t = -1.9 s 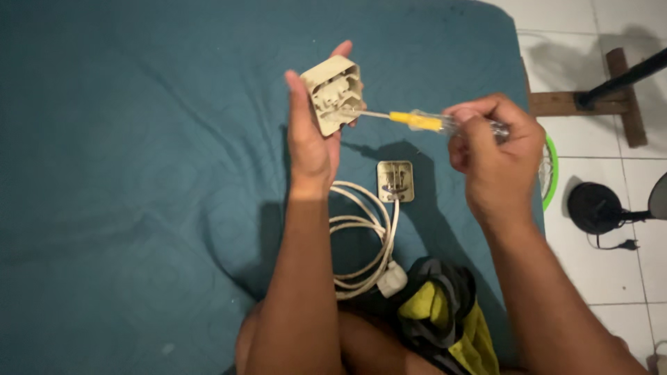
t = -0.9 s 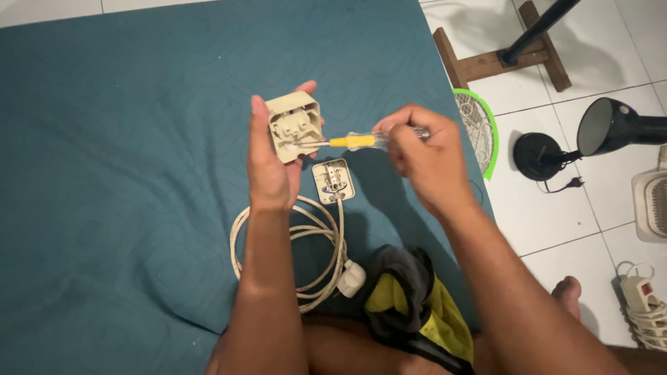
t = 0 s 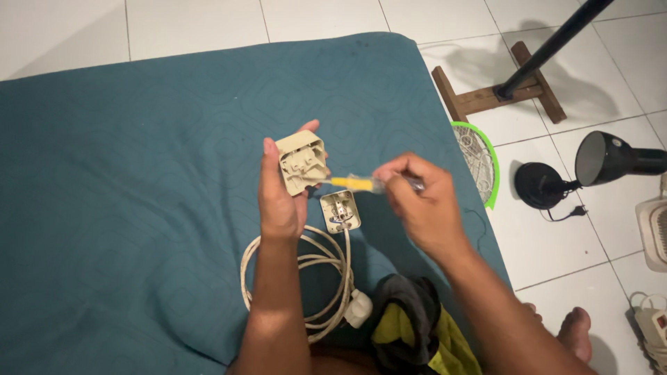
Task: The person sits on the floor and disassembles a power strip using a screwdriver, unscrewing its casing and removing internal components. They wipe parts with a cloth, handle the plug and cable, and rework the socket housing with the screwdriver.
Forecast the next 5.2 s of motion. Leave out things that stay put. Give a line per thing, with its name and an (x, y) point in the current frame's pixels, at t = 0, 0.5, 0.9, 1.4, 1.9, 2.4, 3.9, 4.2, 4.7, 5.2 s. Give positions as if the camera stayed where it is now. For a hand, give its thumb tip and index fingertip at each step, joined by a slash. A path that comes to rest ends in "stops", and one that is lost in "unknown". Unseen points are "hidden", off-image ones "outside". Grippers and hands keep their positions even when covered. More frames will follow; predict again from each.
cream socket cover: (302, 162) (294, 161) (304, 156) (322, 162) (331, 158) (338, 164) (328, 165) (329, 173) (306, 166) (317, 177)
yellow and clear screwdriver: (360, 184) (383, 194) (419, 184) (437, 223) stops
yellow and grey cloth: (417, 325) (417, 325) (417, 325) (406, 340) (358, 232) (402, 232) (370, 210) (373, 238) (346, 229) (331, 228)
left hand: (262, 141)/(310, 124) (254, 141)/(307, 123) (270, 140)/(305, 119) (284, 143)/(330, 124) (298, 161)/(330, 139) (302, 153)/(339, 129) (293, 147)/(326, 134) (299, 159)/(328, 148) (287, 149)/(315, 141) (297, 155)/(323, 147)
right hand: (392, 169)/(383, 175) (413, 171)/(403, 177) (441, 173)/(433, 176) (397, 313)/(401, 299) (328, 203)/(338, 197) (382, 217)/(392, 182) (364, 179)/(363, 160) (367, 208)/(356, 204) (330, 187)/(322, 164) (333, 174)/(328, 154)

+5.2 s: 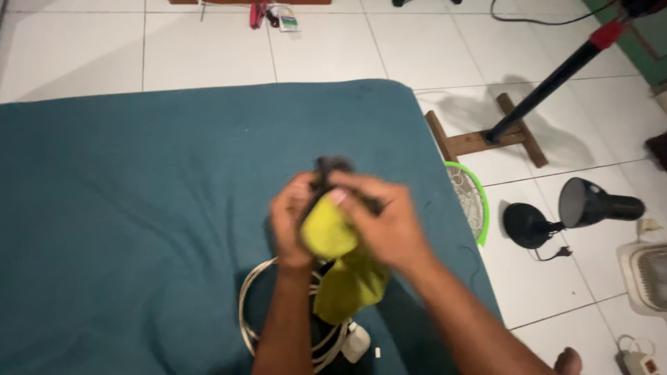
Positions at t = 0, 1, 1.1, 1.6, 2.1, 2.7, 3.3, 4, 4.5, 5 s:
cream socket cover: (317, 201) (338, 224) (362, 220) (326, 213) (302, 209) (300, 208) (305, 200) (297, 199) (298, 195) (312, 207)
yellow and grey cloth: (339, 240) (350, 245) (365, 260) (360, 241) (374, 260) (361, 282) (324, 262) (331, 257) (328, 253) (335, 265)
left hand: (300, 179)/(323, 174) (312, 192)/(323, 184) (333, 194)/(343, 187) (291, 192)/(324, 179) (252, 180)/(303, 176) (260, 171)/(304, 176) (279, 173)/(309, 184) (257, 176)/(296, 172) (266, 166)/(303, 175) (299, 178)/(315, 188)
right hand: (333, 198)/(329, 180) (344, 167)/(353, 186) (353, 171)/(371, 182) (351, 222)/(369, 215) (386, 203)/(388, 183) (362, 239)/(356, 238) (326, 263)/(325, 212) (344, 244)/(348, 217) (352, 264)/(336, 220) (338, 260)/(329, 237)

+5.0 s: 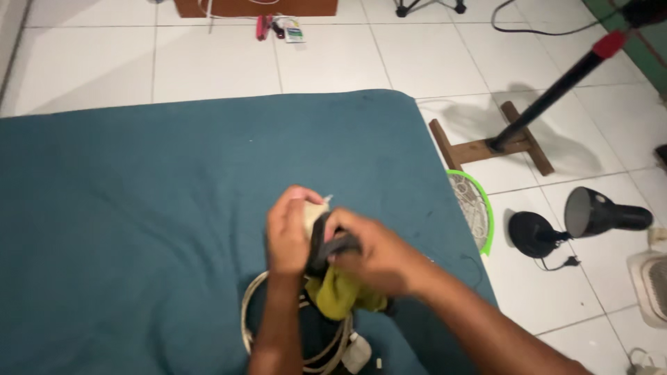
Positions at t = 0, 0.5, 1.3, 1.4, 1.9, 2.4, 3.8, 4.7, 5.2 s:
cream socket cover: (314, 216) (300, 214) (301, 211) (320, 201) (312, 199) (323, 218) hidden (346, 224) (334, 220)
yellow and grey cloth: (336, 273) (332, 272) (333, 260) (312, 240) (319, 229) (380, 250) (335, 224) (377, 251) (360, 248)
left hand: (301, 188)/(317, 197) (267, 187)/(293, 190) (271, 188)/(305, 188) (277, 186)/(307, 182) (284, 192)/(294, 171) (282, 189)/(310, 167) (288, 205)/(325, 193) (329, 216)/(330, 167) (313, 192)/(338, 174)
right hand: (339, 268)/(330, 245) (346, 283)/(343, 252) (328, 286)/(322, 247) (326, 278)/(312, 243) (319, 283)/(311, 237) (385, 219)/(370, 185) (350, 262)/(340, 224) (394, 265)/(385, 223) (370, 283)/(358, 228)

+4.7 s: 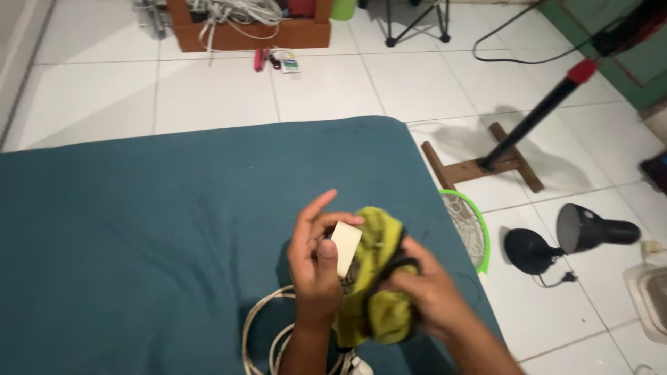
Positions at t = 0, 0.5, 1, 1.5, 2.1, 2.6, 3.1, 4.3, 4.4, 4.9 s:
cream socket cover: (345, 248) (333, 244) (321, 239) (315, 243) (344, 230) (330, 251) (323, 258) (316, 236) (325, 249) (306, 247)
yellow and grey cloth: (375, 273) (359, 270) (346, 263) (340, 252) (365, 264) (350, 252) (343, 252) (338, 248) (346, 269) (330, 225)
left hand: (329, 241)/(327, 193) (312, 217)/(336, 198) (303, 225)/(307, 205) (295, 225)/(302, 207) (316, 216)/(352, 206) (305, 229)/(316, 227) (308, 234)/(319, 227) (297, 236)/(301, 196) (308, 243)/(314, 201) (288, 232)/(317, 212)
right hand: (393, 286)/(382, 245) (369, 305)/(356, 251) (348, 299)/(340, 246) (342, 289)/(348, 227) (364, 273)/(363, 222) (340, 287)/(343, 249) (330, 282)/(329, 224) (338, 288)/(338, 234) (345, 292)/(341, 245) (333, 281)/(338, 220)

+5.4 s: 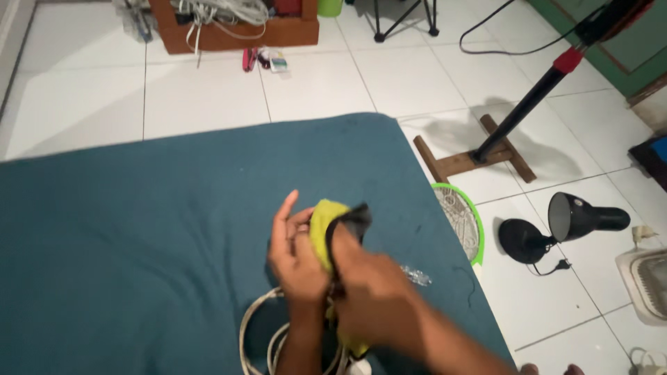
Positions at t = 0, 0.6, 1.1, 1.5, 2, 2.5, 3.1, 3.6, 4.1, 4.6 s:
cream socket cover: (315, 247) (325, 253) (330, 256) (302, 223) (309, 230) (315, 232) (295, 234) (281, 235) (265, 227) (296, 253)
yellow and grey cloth: (331, 234) (308, 208) (322, 210) (381, 238) (333, 223) (338, 217) (329, 269) (357, 259) (326, 228) (313, 210)
left hand: (303, 231)/(304, 204) (299, 238)/(302, 224) (306, 232)/(297, 207) (262, 217)/(294, 199) (286, 219)/(312, 207) (297, 221)/(315, 211) (265, 223)/(286, 213) (245, 221)/(264, 213) (228, 211)/(245, 202) (286, 216)/(299, 228)
right hand: (344, 283)/(334, 220) (303, 195)/(300, 200) (310, 184)/(323, 197) (411, 198)/(407, 192) (318, 273)/(324, 236) (323, 251)/(325, 229) (321, 288)/(313, 267) (367, 205)/(365, 212) (370, 325)/(370, 320) (332, 250)/(331, 223)

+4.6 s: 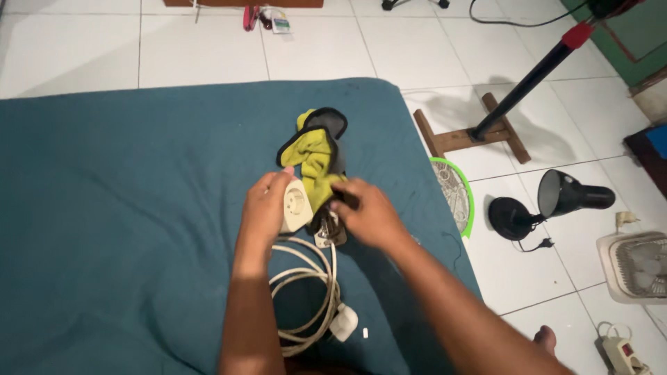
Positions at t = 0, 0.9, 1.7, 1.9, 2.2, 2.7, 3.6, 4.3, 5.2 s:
cream socket cover: (296, 205) (291, 188) (311, 201) (312, 205) (339, 218) (328, 220) (336, 227) (335, 222) (330, 206)
yellow and grey cloth: (316, 161) (310, 143) stops
socket base with white cord and plug: (330, 231) (331, 233) (375, 225) (368, 222) (355, 217) (336, 229) (340, 232) (342, 227) (349, 211)
left hand: (288, 168)/(300, 182) (271, 158)/(287, 152) (303, 176)/(316, 170) (311, 180)/(322, 169) (335, 183)/(348, 186) (332, 192)/(339, 192) (345, 200)/(349, 200) (331, 186)/(338, 192) (336, 202)/(342, 174)
right hand: (331, 206)/(330, 181) (332, 247)/(344, 231) (376, 243)/(379, 225) (371, 239)/(370, 222) (356, 232)/(349, 213) (346, 255)/(331, 219) (354, 244)/(343, 221) (366, 223)/(346, 217) (358, 217)/(356, 201)

